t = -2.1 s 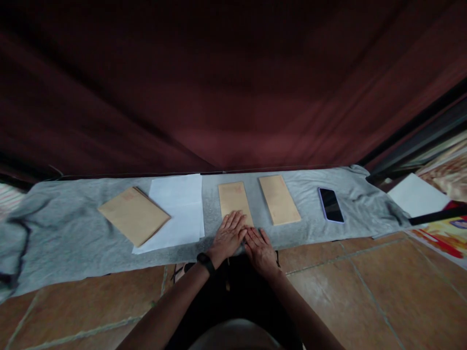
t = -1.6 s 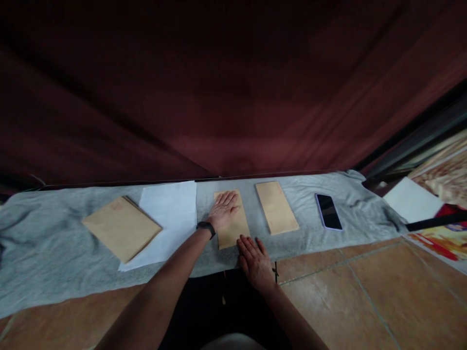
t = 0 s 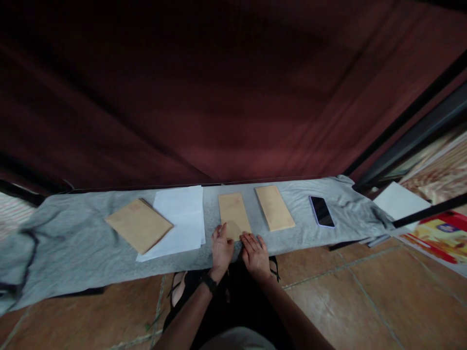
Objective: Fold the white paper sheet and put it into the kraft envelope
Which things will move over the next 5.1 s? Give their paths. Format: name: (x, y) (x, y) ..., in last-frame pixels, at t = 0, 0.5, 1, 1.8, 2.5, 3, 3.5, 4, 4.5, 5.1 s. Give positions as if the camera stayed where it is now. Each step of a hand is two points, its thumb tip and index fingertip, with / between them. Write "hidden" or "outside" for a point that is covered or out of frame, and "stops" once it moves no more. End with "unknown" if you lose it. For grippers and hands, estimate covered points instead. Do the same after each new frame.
left hand: (229, 240)/(227, 223) (242, 235)/(237, 221) (238, 238)/(235, 230) (231, 236)/(226, 229) (239, 215)/(239, 205) (244, 213)/(245, 203) (245, 246)/(248, 231) (239, 260)/(240, 242) (235, 262)/(236, 244) (239, 262)/(239, 243)
right hand: (246, 250)/(241, 237) (245, 241)/(241, 229) (245, 234)/(244, 240) (251, 249)/(246, 236) (250, 248)/(246, 234) (250, 247)/(245, 234) (250, 248)/(246, 235) (251, 249)/(248, 236) (241, 254)/(238, 241) (245, 253)/(242, 239)

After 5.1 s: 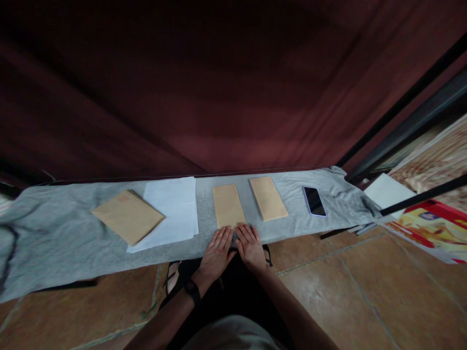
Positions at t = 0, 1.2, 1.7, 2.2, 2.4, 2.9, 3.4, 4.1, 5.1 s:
kraft envelope: (228, 206) (229, 205) (230, 204) (218, 204) (220, 206) (225, 205) stops
left hand: (233, 250)/(233, 232) (235, 252)/(233, 232) (232, 233)/(233, 218) (221, 215)/(223, 218) (228, 220)/(228, 224) (234, 232)/(236, 232) (230, 243)/(233, 228) (236, 211)/(239, 200) (232, 206)/(233, 196)
right hand: (238, 241)/(235, 228) (244, 223)/(244, 223) unknown

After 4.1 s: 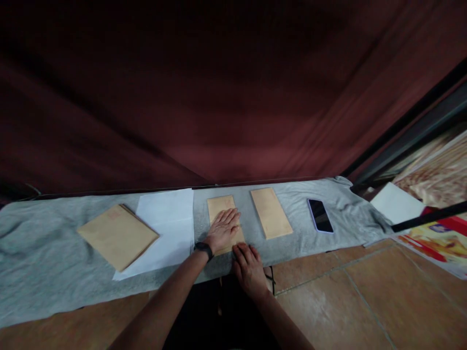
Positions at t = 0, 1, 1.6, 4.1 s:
left hand: (237, 227)/(240, 216) (232, 222)/(234, 210) (233, 266)/(235, 245) (230, 246)/(226, 240)
right hand: (237, 262)/(232, 248) (237, 262)/(233, 248) (237, 261)/(233, 248) (239, 247)/(235, 254)

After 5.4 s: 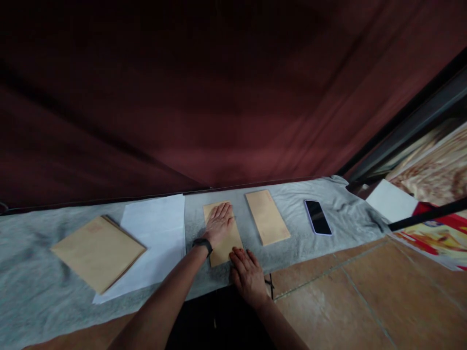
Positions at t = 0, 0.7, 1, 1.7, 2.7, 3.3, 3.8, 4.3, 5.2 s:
kraft envelope: (223, 231) (223, 231) (223, 231) (223, 231) (224, 233) (218, 235) (222, 235) (220, 236) (266, 214)
left hand: (231, 219)/(232, 208) (235, 250)/(240, 234) (233, 272)/(238, 252) (223, 289)/(221, 265) (207, 260)/(208, 257) (213, 263)/(206, 266) (223, 269)/(217, 263) unknown
right hand: (236, 270)/(229, 255) (238, 270)/(231, 260) (239, 271)/(231, 260) (247, 266)/(241, 255) (239, 258)/(242, 256) (238, 258)/(241, 256) (230, 260)/(233, 262) (236, 255)/(237, 261) (275, 234)/(280, 239)

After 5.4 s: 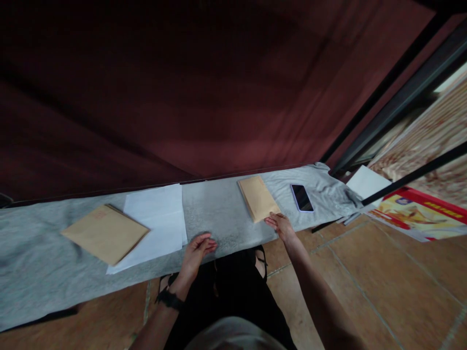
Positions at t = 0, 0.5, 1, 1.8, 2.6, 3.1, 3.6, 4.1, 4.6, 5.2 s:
white paper sheet: (151, 224) (151, 224) (151, 224) (151, 224) (151, 224) (149, 224) (205, 226) (219, 220) (214, 216) (215, 215)
left hand: (211, 238)/(210, 237) (211, 239)/(210, 238) (211, 239)/(211, 239) (210, 242)/(211, 241) (179, 249)/(174, 239) (167, 243)/(170, 240) (231, 251)/(232, 247) (187, 230)/(194, 224) (185, 230)/(192, 225) (186, 227)/(190, 220)

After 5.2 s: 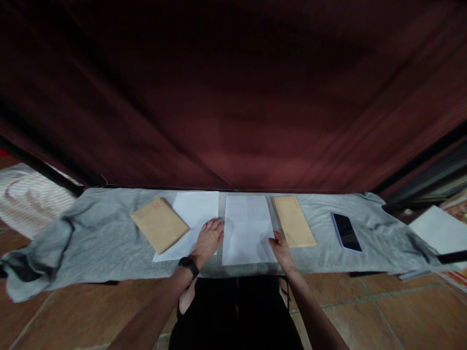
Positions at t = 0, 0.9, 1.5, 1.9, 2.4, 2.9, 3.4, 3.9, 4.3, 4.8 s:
left hand: (221, 232)/(225, 227) (235, 242)/(238, 230) (243, 221)/(244, 210) (245, 212)/(243, 204) (240, 210)/(235, 201) (246, 229)/(244, 216) (243, 259)/(240, 240) (237, 268)/(239, 250) (235, 266)/(246, 254) (235, 261)/(243, 255)
right hand: (270, 239)/(267, 236) (270, 241)/(271, 230) (247, 218)/(247, 210) (247, 209)/(247, 201) (253, 208)/(258, 199) (249, 238)/(249, 224) (260, 251)/(263, 236) (266, 265)/(267, 247) (264, 268)/(264, 251) (269, 266)/(265, 250)

